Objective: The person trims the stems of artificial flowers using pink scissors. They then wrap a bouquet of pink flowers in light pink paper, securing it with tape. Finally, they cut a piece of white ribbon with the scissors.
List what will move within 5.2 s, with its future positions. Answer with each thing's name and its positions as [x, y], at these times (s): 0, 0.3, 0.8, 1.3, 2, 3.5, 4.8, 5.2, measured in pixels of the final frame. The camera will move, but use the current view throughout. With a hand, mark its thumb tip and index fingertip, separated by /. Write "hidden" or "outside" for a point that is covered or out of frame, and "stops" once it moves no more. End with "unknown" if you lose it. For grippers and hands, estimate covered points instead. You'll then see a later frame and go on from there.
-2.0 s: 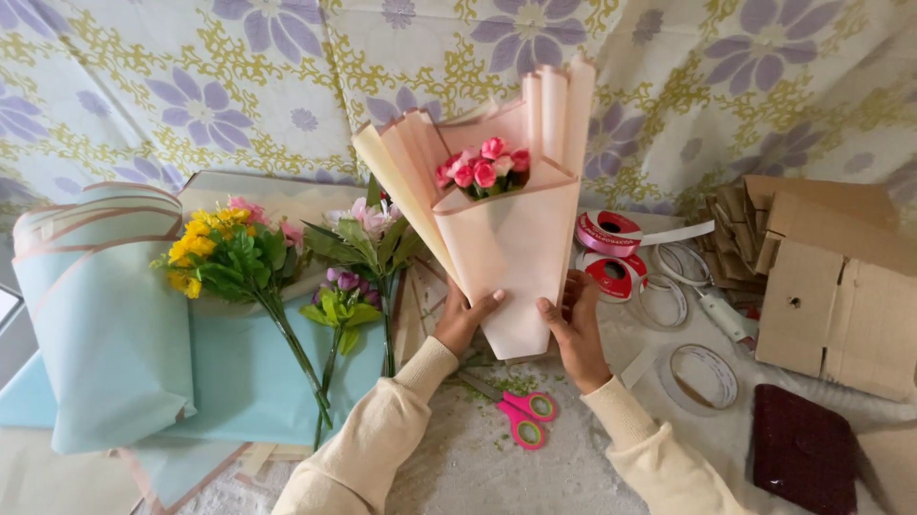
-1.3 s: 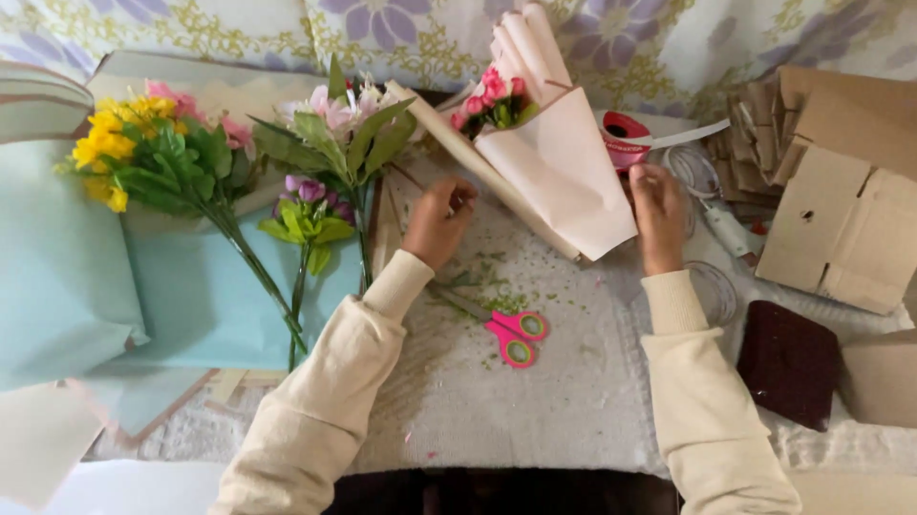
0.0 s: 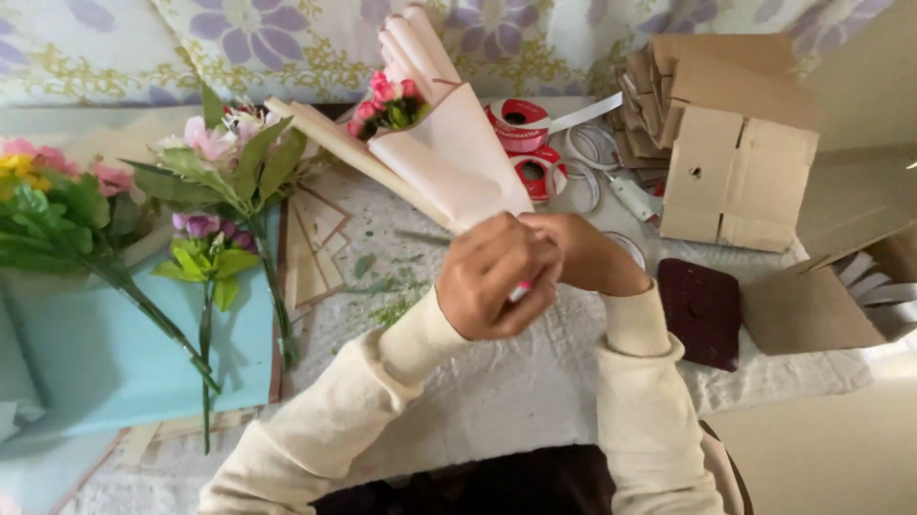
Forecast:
pink-handled scissors: [521, 288] [627, 199] [610, 187] [661, 188] [414, 265] [380, 300] stops
white tape roll: [575, 190] [575, 190] [575, 190] [578, 182] [395, 241] [300, 234] [328, 238] [315, 234]
left hand: [562, 278]/[563, 269] [581, 249]/[572, 228] [567, 230]/[561, 212] [615, 249]/[596, 191] [406, 262]/[407, 251] [356, 248]/[318, 219] [352, 250]/[340, 238] [321, 233]/[324, 240]
right hand: [527, 259]/[507, 233] [596, 221]/[605, 170] [570, 205]/[602, 188] [595, 210]/[628, 174] [393, 308]/[400, 234] [403, 319]/[361, 329] [386, 332]/[396, 331] [387, 329]/[397, 332]

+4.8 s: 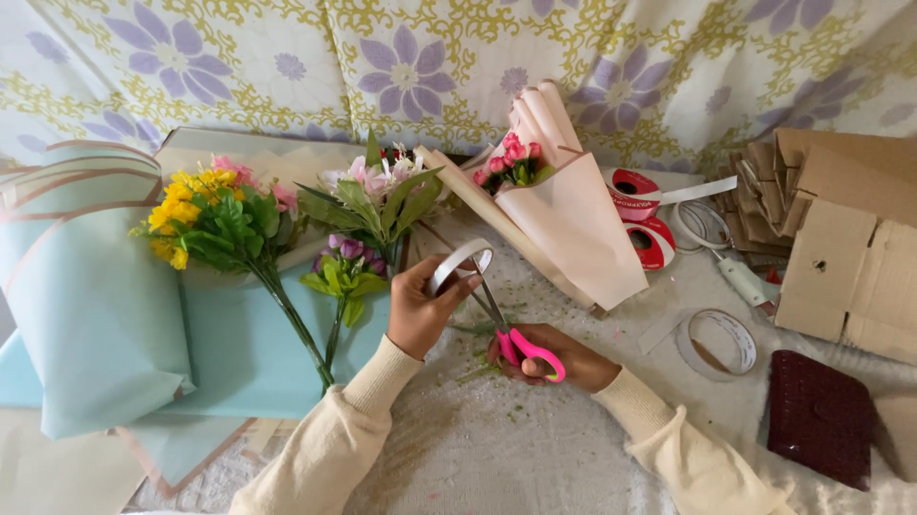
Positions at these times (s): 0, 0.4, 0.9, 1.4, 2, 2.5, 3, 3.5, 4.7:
pink-handled scissors: [509, 335] [509, 335] [539, 303] [530, 294] [530, 296] [534, 294] [531, 298] [534, 299] [551, 300]
white tape roll: [460, 267] [450, 262] [464, 262] [501, 280] [498, 282] [500, 280] [494, 284] [506, 282] [519, 279]
left hand: [481, 282]/[472, 269] [457, 262]/[457, 269] [458, 274]/[472, 292] [502, 310]/[505, 320] [485, 313]/[508, 300] [494, 304]/[515, 290] [478, 308]/[507, 306] [494, 295]/[513, 293] [492, 298]/[496, 295]
right hand: [518, 365]/[516, 366] [518, 362]/[518, 367] [485, 362]/[501, 290] [490, 313]/[513, 275] [519, 280]/[512, 277] [535, 265]/[517, 277] [475, 326]/[496, 290] [474, 321]/[503, 281] [487, 322]/[528, 277]

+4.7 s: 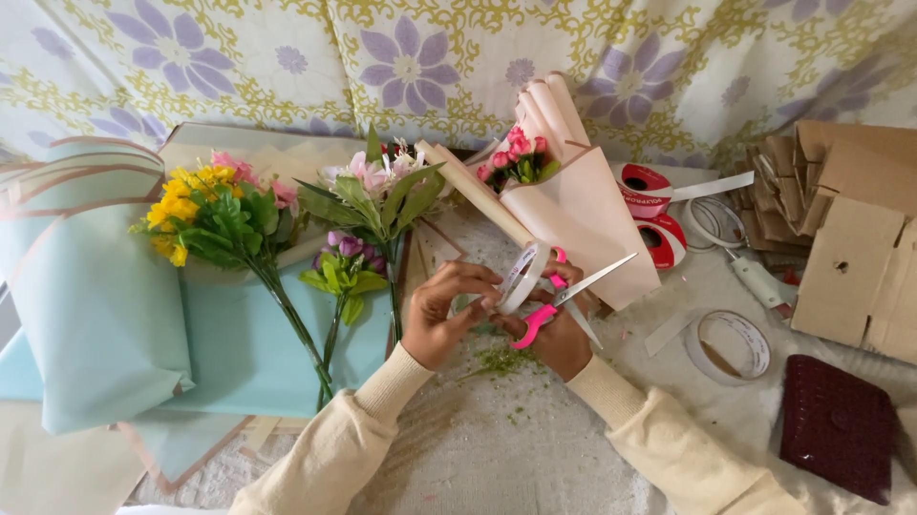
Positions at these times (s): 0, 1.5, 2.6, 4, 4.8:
pink-handled scissors: [556, 300] [525, 308] stops

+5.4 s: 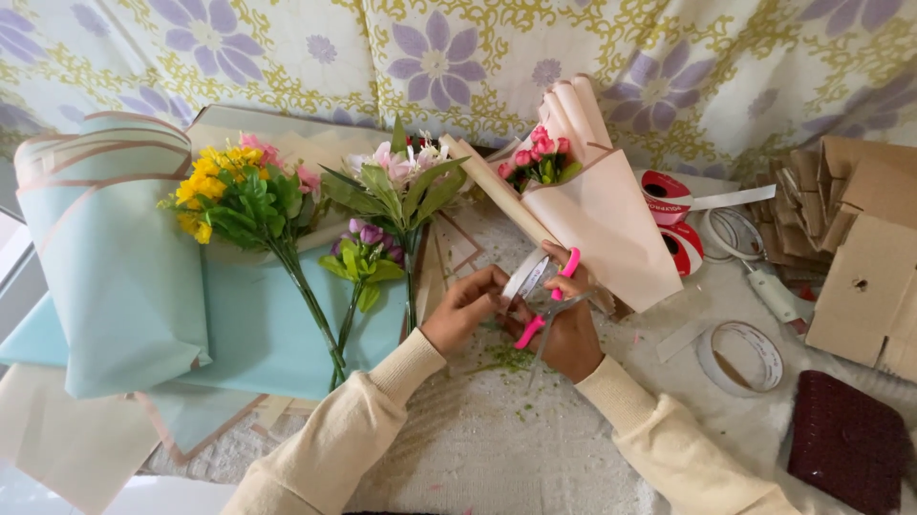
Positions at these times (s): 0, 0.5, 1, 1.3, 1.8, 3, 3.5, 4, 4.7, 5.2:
left hand: [517, 302]/[521, 300] [513, 298]/[520, 300] [499, 305]/[507, 296] [511, 313]/[512, 314] [507, 306]/[520, 300] [509, 312]/[519, 307] [498, 312]/[519, 308] [502, 322]/[522, 316] [508, 309]/[514, 323] [500, 314]/[511, 324]
right hand: [500, 313]/[539, 289] [506, 307]/[533, 290] [490, 320]/[542, 289] [502, 327]/[547, 282] [526, 303]/[555, 267] [506, 303]/[531, 283] [498, 325]/[536, 298] [497, 314]/[529, 289] [500, 321]/[522, 300] [516, 315]/[533, 313]

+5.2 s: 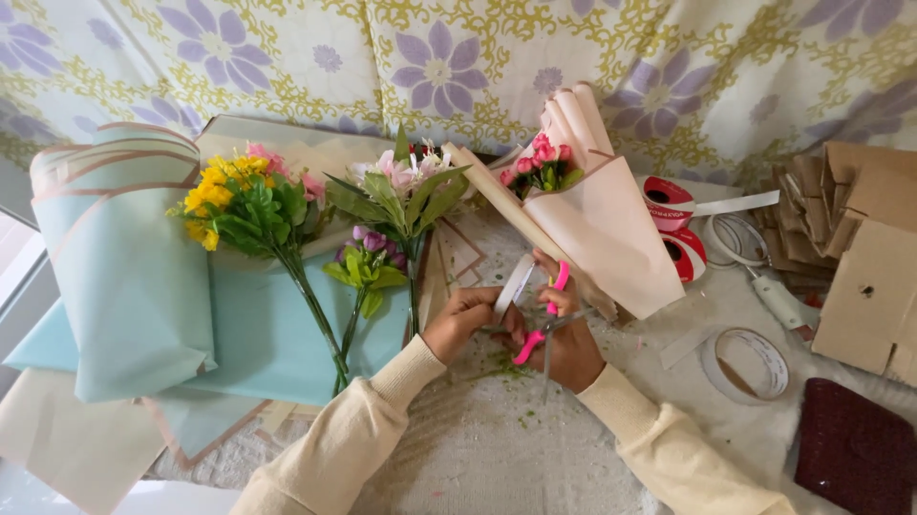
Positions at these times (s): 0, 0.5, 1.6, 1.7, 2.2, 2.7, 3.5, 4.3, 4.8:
pink-handled scissors: [549, 320] [541, 321] [601, 291] [606, 287] [601, 281] [599, 276] [595, 279] stops
white tape roll: [514, 286] [517, 288] [537, 301] stops
left hand: [502, 322]/[513, 331] [508, 317]/[518, 325] [505, 300]/[513, 279] [505, 308]/[511, 293] [507, 321]/[511, 312] [511, 315]/[512, 313] [503, 314]/[506, 314] [502, 309]/[504, 316] [495, 302]/[505, 306]
right hand: [517, 322]/[535, 321] [504, 323]/[534, 303] [576, 315]/[565, 275] [574, 307]/[571, 272] [575, 290]/[569, 275] [571, 282]/[566, 272] [571, 288]/[566, 278] [553, 296]/[555, 283] [547, 288]/[545, 273]

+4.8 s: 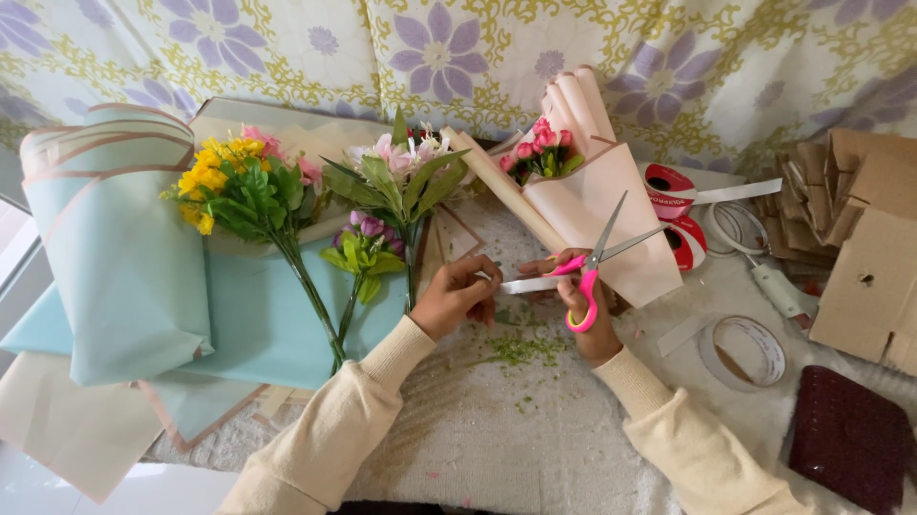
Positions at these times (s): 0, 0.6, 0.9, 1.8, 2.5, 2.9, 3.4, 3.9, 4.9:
pink-handled scissors: [590, 265] [549, 298] [549, 300] [546, 303] [556, 300] stops
white tape roll: [536, 285] [513, 284] [523, 272] stops
left hand: [493, 287]/[503, 291] [499, 276]/[493, 244] [506, 293]/[511, 258] [503, 295]/[522, 294] [516, 295]/[528, 293] [506, 299]/[519, 301] [503, 299]/[521, 293] [501, 287]/[515, 290] [510, 290]/[526, 296]
right hand: [546, 273]/[544, 259] [485, 332]/[531, 280] [497, 308]/[540, 278] [507, 304]/[542, 281] [506, 313]/[546, 277] [504, 320]/[540, 282] [507, 320]/[543, 277] stops

